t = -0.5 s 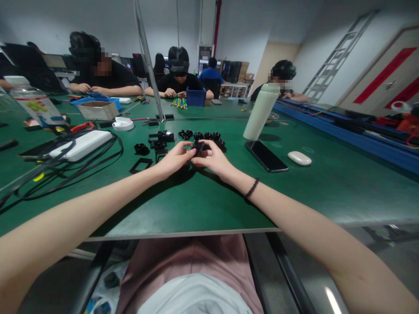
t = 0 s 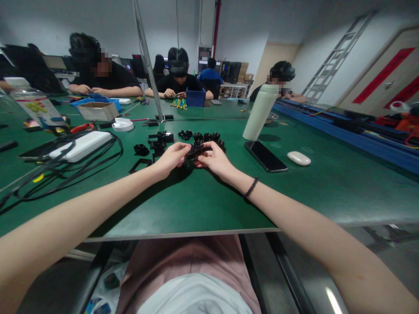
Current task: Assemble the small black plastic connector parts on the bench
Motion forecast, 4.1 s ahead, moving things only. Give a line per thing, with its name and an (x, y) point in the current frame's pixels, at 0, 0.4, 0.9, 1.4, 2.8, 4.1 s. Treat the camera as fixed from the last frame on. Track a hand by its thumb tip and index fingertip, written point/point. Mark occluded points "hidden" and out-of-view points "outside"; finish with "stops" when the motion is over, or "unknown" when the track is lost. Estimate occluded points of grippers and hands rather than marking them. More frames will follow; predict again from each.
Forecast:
left hand: (193, 145)/(190, 149) (193, 146)/(194, 146) (195, 159)/(195, 142) (193, 159)/(195, 143) (195, 155)/(195, 147) (194, 148)/(195, 142)

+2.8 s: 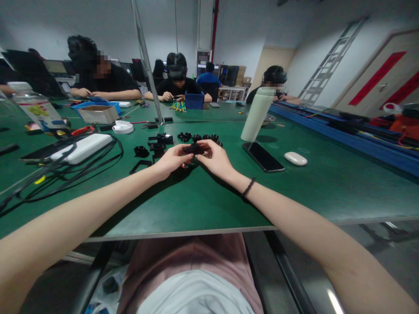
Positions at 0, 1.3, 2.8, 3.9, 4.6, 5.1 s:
left hand: (194, 156)/(194, 148) (193, 149)/(194, 143) (194, 149)/(195, 147) (190, 137)/(182, 151) (190, 138)/(183, 154) (191, 140)/(182, 158)
right hand: (197, 156)/(195, 145) (197, 159)/(196, 145) (195, 159)/(194, 149) (191, 154)/(195, 148) (191, 148)/(196, 152) (191, 145)/(199, 155)

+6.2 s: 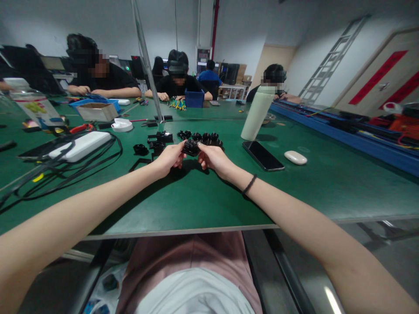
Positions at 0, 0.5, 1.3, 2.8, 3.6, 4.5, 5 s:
black plastic connector assembly: (191, 148) (190, 148) (189, 149) (200, 143) (191, 156) (182, 153) (182, 151)
left hand: (185, 140)/(185, 155) (184, 142)/(182, 155) (186, 141)/(182, 157) (201, 167)/(196, 164) (204, 181)/(182, 162) (197, 175)/(179, 174) (196, 175)/(178, 170)
right hand: (197, 144)/(197, 155) (196, 148)/(196, 155) (195, 153)/(196, 156) (205, 147)/(207, 145) (197, 157)/(196, 152) (191, 164)/(186, 151) (189, 165)/(184, 157)

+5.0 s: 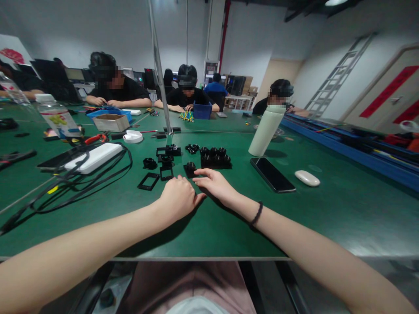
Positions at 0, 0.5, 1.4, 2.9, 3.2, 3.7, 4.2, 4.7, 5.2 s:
left hand: (204, 193)/(186, 187) (203, 191)/(190, 181) (202, 192)/(190, 180) (201, 192)/(189, 181) (201, 192)/(189, 181) (201, 191)/(192, 177) (203, 191)/(192, 173) (196, 188)/(191, 168) (191, 180)/(190, 165)
right hand: (197, 182)/(192, 174) (195, 182)/(190, 176) (193, 185)/(186, 180) (193, 187)/(184, 182) (193, 187)/(184, 183) (194, 187)/(183, 179) (193, 183)/(181, 174) (191, 181)/(183, 165) (187, 178)/(183, 166)

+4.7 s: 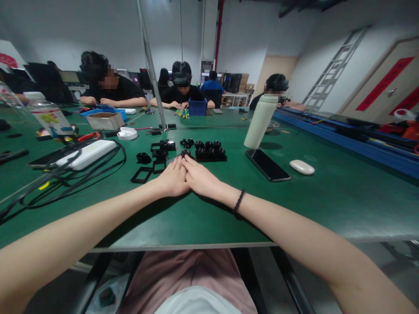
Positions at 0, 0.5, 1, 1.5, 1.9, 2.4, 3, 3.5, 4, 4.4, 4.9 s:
bunch of small black plastic clips: (187, 143) (187, 143) (187, 143) (187, 143) (187, 143) (189, 145) (183, 144) (178, 146) (171, 147) (163, 149) (163, 149)
left hand: (190, 180)/(185, 162) (186, 173)/(184, 159) (186, 175)/(186, 158) (187, 174)/(186, 157) (176, 158)/(177, 141) (192, 141)/(195, 140) (186, 145)/(186, 141) (181, 151)/(182, 149) (175, 162)/(175, 159) (180, 168)/(184, 161) (180, 172)/(189, 162)
right hand: (185, 173)/(177, 159) (180, 170)/(176, 159) (173, 172)/(178, 157) stops

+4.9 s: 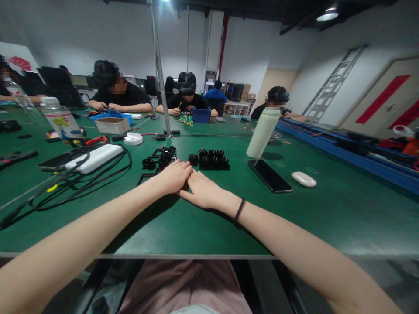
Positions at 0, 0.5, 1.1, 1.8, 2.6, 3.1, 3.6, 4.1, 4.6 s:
left hand: (184, 179)/(192, 169) (186, 179)/(195, 168) (188, 177)/(195, 167) (188, 175)/(193, 170) (188, 176)/(194, 169) (188, 177)/(194, 166) (189, 176)/(195, 165) (190, 176)/(195, 165) (182, 164)/(189, 162)

